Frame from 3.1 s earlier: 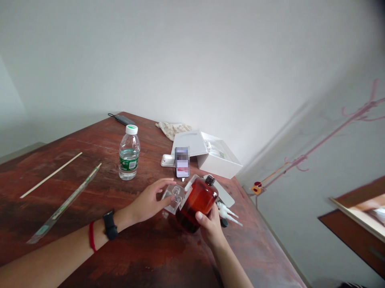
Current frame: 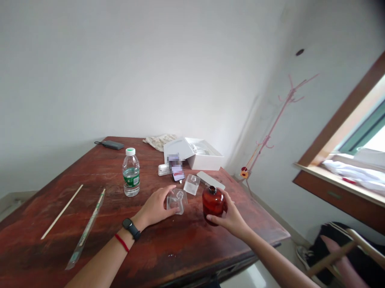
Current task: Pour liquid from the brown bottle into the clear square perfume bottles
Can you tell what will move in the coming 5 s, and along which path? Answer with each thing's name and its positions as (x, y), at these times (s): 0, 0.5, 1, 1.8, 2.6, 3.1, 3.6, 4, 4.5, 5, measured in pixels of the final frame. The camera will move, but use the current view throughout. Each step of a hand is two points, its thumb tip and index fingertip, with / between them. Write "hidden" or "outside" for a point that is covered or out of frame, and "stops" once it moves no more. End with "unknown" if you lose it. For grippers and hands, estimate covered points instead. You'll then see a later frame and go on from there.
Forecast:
brown bottle: (213, 205) (208, 202) (204, 201) stops
left hand: (177, 211)/(176, 187) (179, 214)/(180, 187) (177, 217)/(180, 190) (177, 216)/(179, 188) (178, 217)/(179, 189) stops
right hand: (207, 217)/(214, 188) (204, 213)/(208, 189) (198, 214)/(204, 187) (200, 219)/(198, 190) (201, 225)/(199, 193) (201, 225)/(198, 194) (202, 223)/(196, 191) (202, 222)/(195, 191) stops

